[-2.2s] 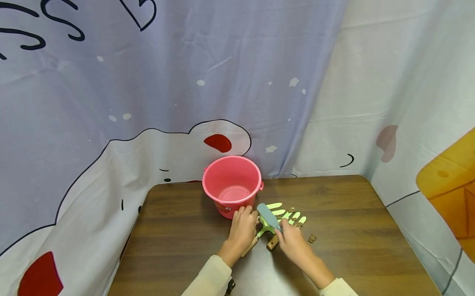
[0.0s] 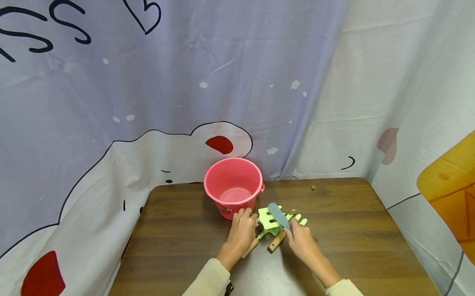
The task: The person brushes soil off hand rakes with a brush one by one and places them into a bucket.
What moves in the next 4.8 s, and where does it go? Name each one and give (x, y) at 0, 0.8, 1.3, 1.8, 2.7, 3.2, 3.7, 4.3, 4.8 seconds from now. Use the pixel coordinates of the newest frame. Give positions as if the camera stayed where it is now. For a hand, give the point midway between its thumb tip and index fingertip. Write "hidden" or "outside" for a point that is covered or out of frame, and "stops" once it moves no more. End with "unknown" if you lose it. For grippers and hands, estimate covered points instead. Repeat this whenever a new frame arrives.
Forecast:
blue-gray cleaning brush: (283, 220) (314, 224) (317, 220) (319, 219) stops
light green garden fork with wooden handle: (260, 218) (260, 217) (247, 208) (230, 189) (230, 182) (234, 188) (235, 196) (235, 198) (232, 198)
left hand: (256, 220) (253, 219) (244, 211) (227, 195) (227, 188) (230, 188) (234, 193) (232, 195) (235, 180)
right hand: (286, 227) (316, 230) (319, 226) (322, 225) stops

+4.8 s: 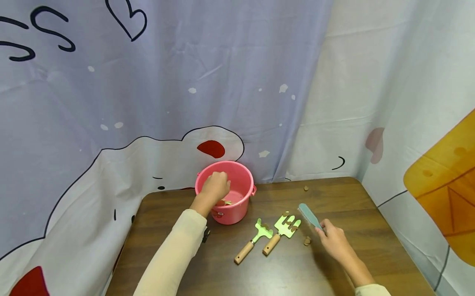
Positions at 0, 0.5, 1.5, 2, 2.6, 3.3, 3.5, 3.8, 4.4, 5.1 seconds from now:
left hand: (228, 184) (233, 175) (249, 214) (253, 233) (250, 241) (252, 242) (252, 242) (251, 242) (249, 242) (242, 236)

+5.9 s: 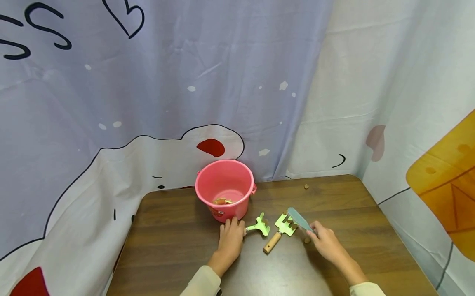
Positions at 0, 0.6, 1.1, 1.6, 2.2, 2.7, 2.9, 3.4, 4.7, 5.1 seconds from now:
blue-gray cleaning brush: (304, 223) (295, 221) (285, 220) (277, 225) (281, 222) (282, 222) (277, 225) (275, 227) stops
small green claw rake with wooden handle: (247, 229) (253, 223) stops
left hand: (243, 228) (248, 223) stops
right hand: (306, 229) (297, 226) (288, 225) (281, 231) (285, 226) (286, 228) (281, 231) (279, 232) stops

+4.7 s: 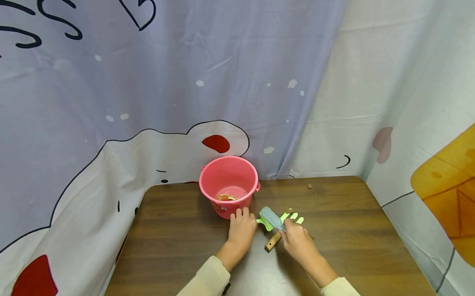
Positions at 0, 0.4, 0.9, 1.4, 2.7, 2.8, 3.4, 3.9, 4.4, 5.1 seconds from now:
blue-gray cleaning brush: (277, 223) (276, 223) (277, 221) (285, 217) (277, 221) (279, 220) (287, 215) (275, 223) (279, 225) (288, 222)
right hand: (282, 229) (280, 229) (283, 226) (289, 222) (283, 226) (285, 226) (291, 223) (279, 229) (283, 229) (292, 226)

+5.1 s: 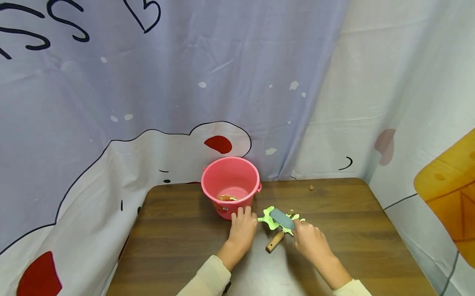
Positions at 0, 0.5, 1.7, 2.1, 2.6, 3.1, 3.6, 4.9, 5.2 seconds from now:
blue-gray cleaning brush: (289, 223) (300, 215) (277, 222) (278, 223) (281, 223) (297, 222) (290, 217) (284, 221) (291, 217)
right hand: (293, 227) (303, 223) (281, 229) (283, 228) (286, 228) (301, 228) (295, 223) (289, 225) (296, 223)

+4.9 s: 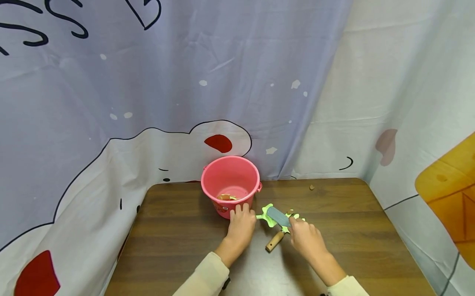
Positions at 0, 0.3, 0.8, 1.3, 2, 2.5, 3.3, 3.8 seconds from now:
blue-gray cleaning brush: (284, 221) (292, 217) (288, 216) (279, 220) (286, 219) (298, 212) (291, 212) (282, 219)
right hand: (289, 225) (297, 223) (292, 222) (284, 226) (291, 224) (301, 218) (295, 216) (286, 221)

